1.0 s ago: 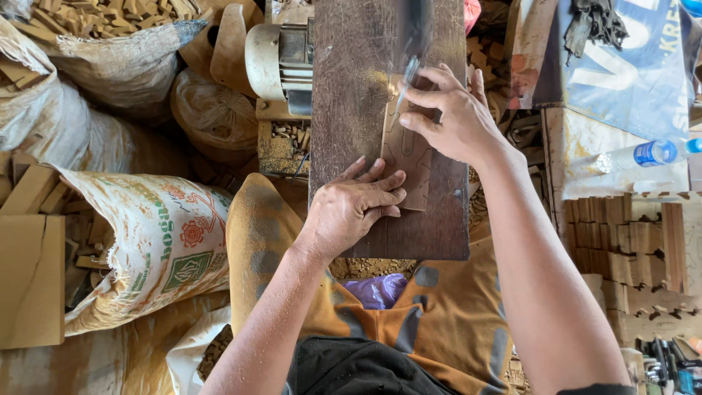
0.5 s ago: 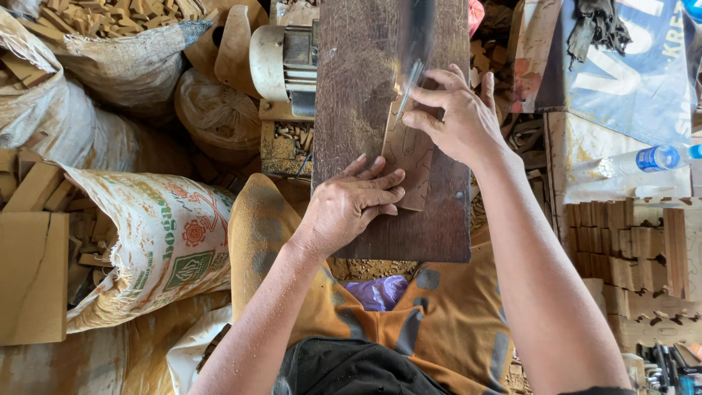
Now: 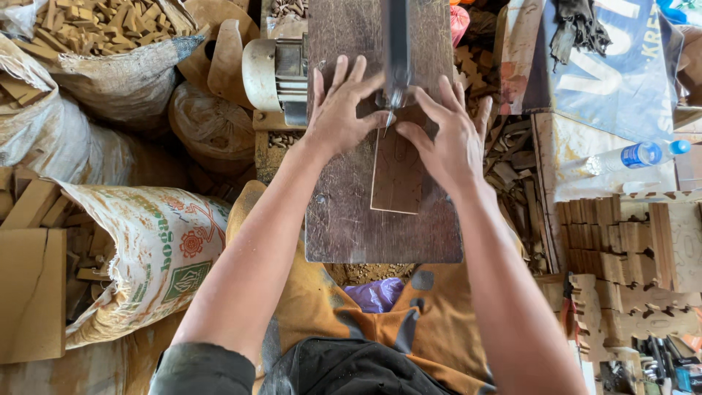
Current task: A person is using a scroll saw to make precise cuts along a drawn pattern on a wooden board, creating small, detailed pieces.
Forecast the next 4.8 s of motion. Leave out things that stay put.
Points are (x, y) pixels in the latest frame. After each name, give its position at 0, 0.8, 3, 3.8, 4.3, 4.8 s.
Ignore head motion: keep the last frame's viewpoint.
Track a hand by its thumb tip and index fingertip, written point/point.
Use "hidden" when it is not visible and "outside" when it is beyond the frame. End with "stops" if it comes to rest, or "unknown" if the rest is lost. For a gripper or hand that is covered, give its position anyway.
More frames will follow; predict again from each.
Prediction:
wooden board with drawn pattern: (399, 157) (409, 144) hidden (381, 186) (381, 173) (379, 171)
left hand: (396, 114)/(386, 69) (381, 132)/(381, 75) (196, 346)/(179, 304) (360, 248)/(350, 215) (358, 227)/(351, 200) (356, 225)/(351, 198)
right hand: (398, 127)/(417, 90) (419, 190)/(410, 133) unknown

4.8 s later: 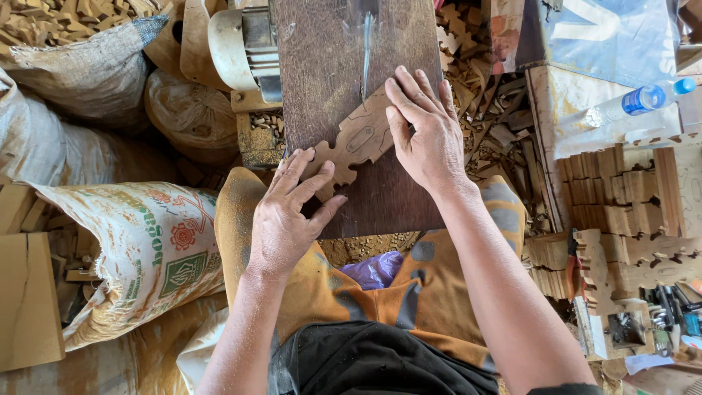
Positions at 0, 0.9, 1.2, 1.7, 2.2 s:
wooden board with drawn pattern: (360, 136) (361, 132) (361, 129) (359, 125) (356, 120)
left hand: (341, 196)/(332, 167) (340, 193)/(320, 146) (340, 192)/(321, 144) (305, 174)/(306, 120) (323, 97)/(303, 76)
right hand: (392, 108)/(387, 82) (392, 108)/(382, 81) (392, 109)/(385, 80) (405, 146)/(391, 93) (376, 160)/(393, 116)

